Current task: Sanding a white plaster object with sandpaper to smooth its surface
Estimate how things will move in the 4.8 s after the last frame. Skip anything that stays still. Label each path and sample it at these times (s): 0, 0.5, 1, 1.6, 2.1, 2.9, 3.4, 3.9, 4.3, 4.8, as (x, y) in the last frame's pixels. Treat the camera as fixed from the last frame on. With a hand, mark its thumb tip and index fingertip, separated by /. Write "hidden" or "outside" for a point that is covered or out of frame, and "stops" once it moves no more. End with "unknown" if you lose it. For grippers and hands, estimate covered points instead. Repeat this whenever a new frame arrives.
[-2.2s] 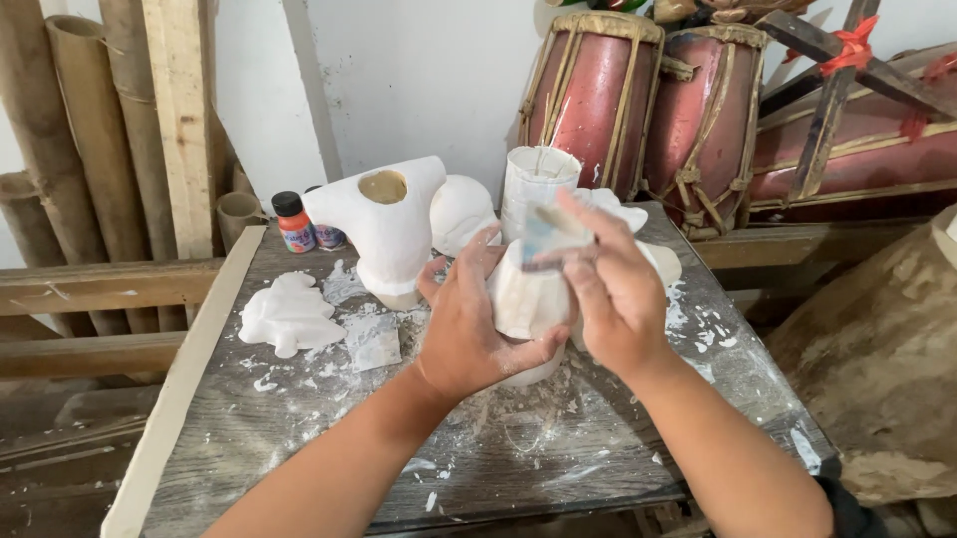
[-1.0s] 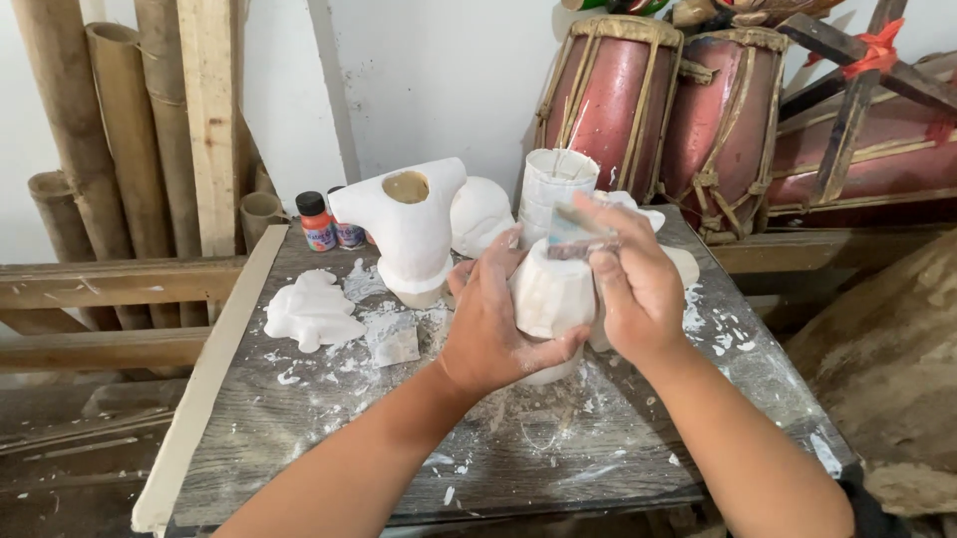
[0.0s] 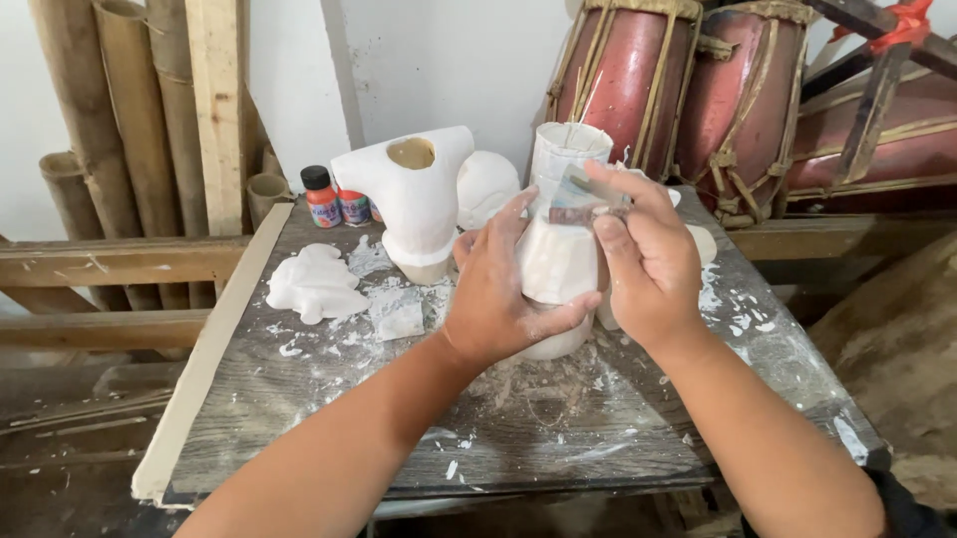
reddish-brown sandpaper with printed back: (579, 196) (554, 201) (575, 219) (584, 208) (594, 202) (586, 204) (571, 218) (578, 204) (566, 215) (579, 197)
left hand: (594, 307)/(527, 188) (594, 305)/(509, 190) (590, 317)/(528, 205) (590, 311)/(520, 196) (592, 309)/(517, 189) (594, 312)/(542, 211) (599, 320)/(526, 199) (599, 315)/(532, 204) (594, 306)/(510, 181) (594, 308)/(517, 184)
right hand: (605, 219)/(591, 246) (574, 208)/(551, 222) (593, 255)/(557, 250) (597, 239)/(561, 234) (619, 209)/(615, 229) (614, 204)/(595, 224) (597, 237)/(579, 262) (603, 218)/(579, 234) (596, 236)/(552, 245) (605, 208)/(581, 205)

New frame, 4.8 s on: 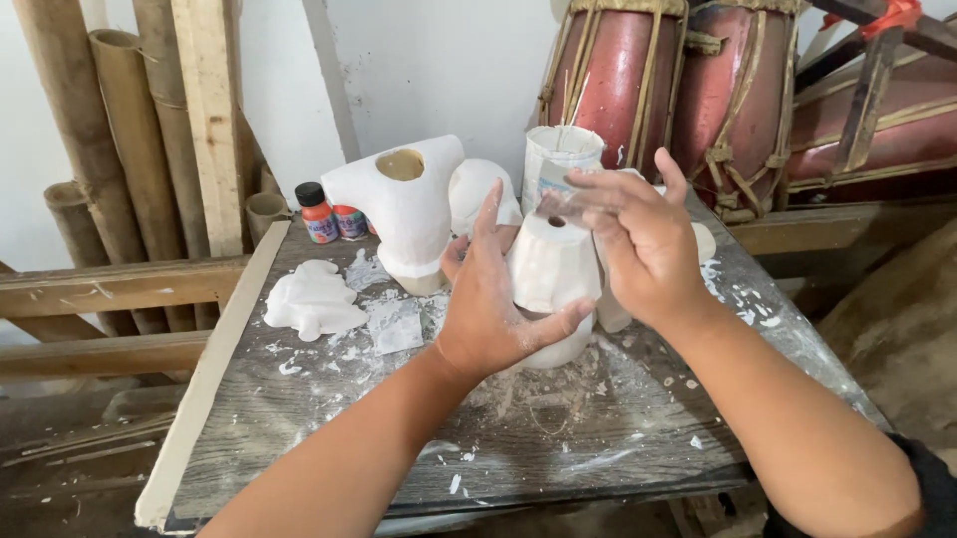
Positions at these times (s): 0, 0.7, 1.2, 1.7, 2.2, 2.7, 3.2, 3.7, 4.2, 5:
reddish-brown sandpaper with printed back: (565, 200) (563, 229) (586, 214) (575, 196) (574, 192) (579, 225) (595, 207) (587, 205) (610, 184) (574, 179)
left hand: (588, 312)/(503, 191) (585, 317)/(500, 197) (589, 318)/(497, 196) (586, 311)/(519, 194) (584, 303)/(534, 191) (588, 319)/(544, 219) (588, 320)/(546, 219) (587, 316)/(542, 217) (589, 316)/(510, 202) (593, 319)/(526, 207)
right hand: (592, 211)/(568, 209) (581, 245)/(553, 259) (578, 235)/(565, 239) (588, 213)/(570, 222) (604, 208)/(572, 218) (572, 261)/(570, 235) (640, 226)/(626, 161) (619, 232)/(612, 193) (625, 197)/(628, 189) (591, 204)/(567, 192)

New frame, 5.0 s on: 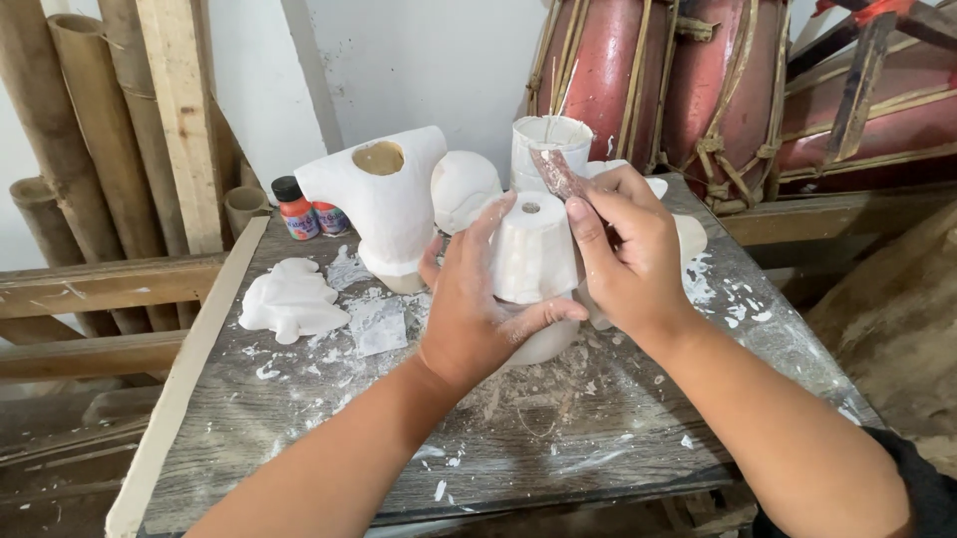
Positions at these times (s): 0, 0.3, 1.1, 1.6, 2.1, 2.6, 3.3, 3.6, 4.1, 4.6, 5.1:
reddish-brown sandpaper with printed back: (558, 175) (560, 176) (563, 180) (560, 189) (562, 190) (560, 196) (568, 184) (567, 186) (567, 193) (574, 187) (565, 187)
left hand: (579, 322)/(509, 204) (572, 301)/(519, 209) (573, 298)/(509, 204) (576, 303)/(524, 213) (575, 296)/(523, 209) (575, 293)/(521, 206) (577, 300)/(529, 209) stops
right hand: (576, 202)/(551, 189) (575, 211)/(559, 164) (574, 217)/(565, 161) (587, 222)/(562, 182) (589, 224)/(556, 187) (580, 216)/(556, 197) (596, 215)/(581, 182) (589, 218)/(567, 186) (584, 212)/(553, 187) (598, 211)/(573, 175) (589, 209)/(562, 182)

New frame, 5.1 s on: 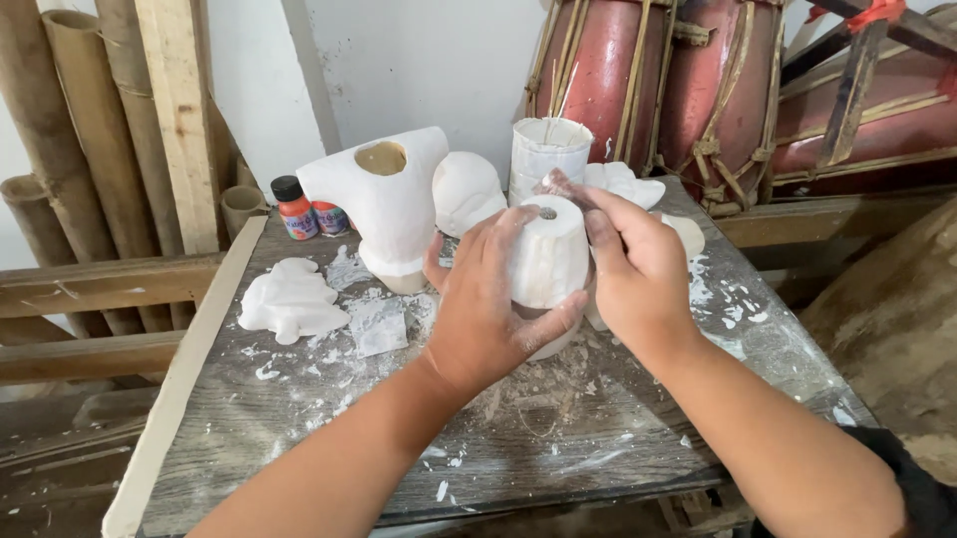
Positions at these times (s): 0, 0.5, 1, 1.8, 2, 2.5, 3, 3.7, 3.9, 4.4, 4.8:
reddish-brown sandpaper with printed back: (565, 188) (562, 195) (565, 187) (563, 194) (578, 207) (569, 189) (562, 193) (573, 191) (582, 211) (566, 200) (570, 198)
right hand: (589, 210)/(562, 184) (580, 214)/(551, 198) (594, 213)/(570, 187) (587, 217)/(556, 191) (581, 219)/(552, 200) (598, 216)/(577, 191) (590, 224)/(550, 193) (601, 219)/(580, 188) (588, 224)/(554, 206) (587, 224)/(557, 201) (592, 219)/(564, 202)

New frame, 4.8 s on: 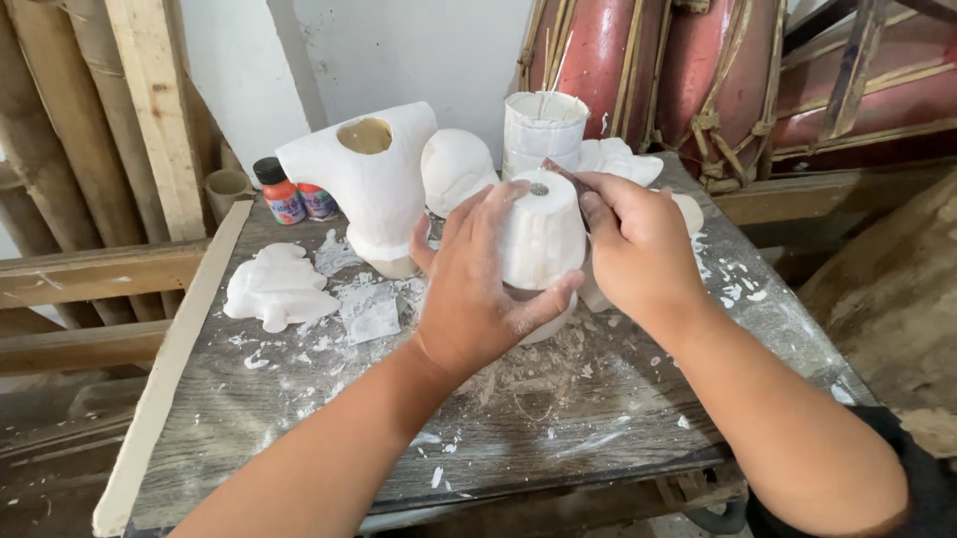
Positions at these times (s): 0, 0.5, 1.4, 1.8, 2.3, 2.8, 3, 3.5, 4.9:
reddish-brown sandpaper with printed back: (565, 175) (557, 168) (576, 193) (557, 171) (578, 192) (574, 203) (563, 178) (562, 182) (569, 193)
left hand: (577, 288)/(529, 193) (571, 287)/(527, 195) (569, 285)/(532, 196) (572, 299)/(529, 198) (571, 286)/(525, 190) (561, 271)/(520, 189) (558, 268)/(518, 188) stops
right hand: (588, 196)/(559, 179) (585, 188)/(558, 173) (578, 203)/(549, 193) (593, 199)/(571, 178) (582, 201)/(554, 194) (584, 216)/(556, 203) (591, 208)/(570, 191) (583, 204)/(553, 183) (570, 203)/(547, 195)

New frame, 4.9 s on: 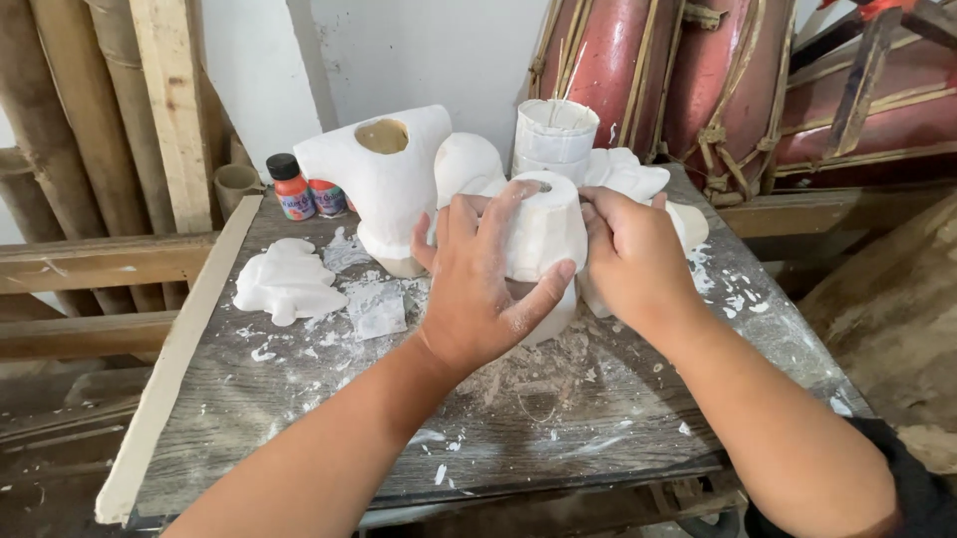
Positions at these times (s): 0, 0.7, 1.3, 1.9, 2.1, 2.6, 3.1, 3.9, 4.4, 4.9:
white plaster figure with tapered end: (543, 256) (544, 255) (546, 255) (545, 254) (544, 253) (545, 253) (544, 256) (555, 269) (548, 281) (554, 271)
reddish-brown sandpaper with printed back: (583, 199) (586, 200) (586, 198) (574, 184) (570, 179) (574, 170) (574, 183) (580, 160) (593, 165) (589, 169)
left hand: (569, 267)/(538, 191) (575, 277)/(541, 196) (588, 282)/(534, 188) (588, 279)/(534, 188) (587, 277)/(537, 187) (588, 281)/(536, 189) (588, 288)/(538, 193) (551, 279)/(531, 184) (569, 304)/(532, 193) (593, 302)/(529, 195)
right hand: (584, 209)/(561, 200) (587, 204)/(565, 192) (588, 204)/(562, 196) (591, 210)/(560, 198) (591, 200)/(569, 186) (605, 191)/(584, 170) (592, 200)/(570, 188) (614, 184)/(603, 158) (615, 171)/(601, 145) (628, 189)/(601, 168)

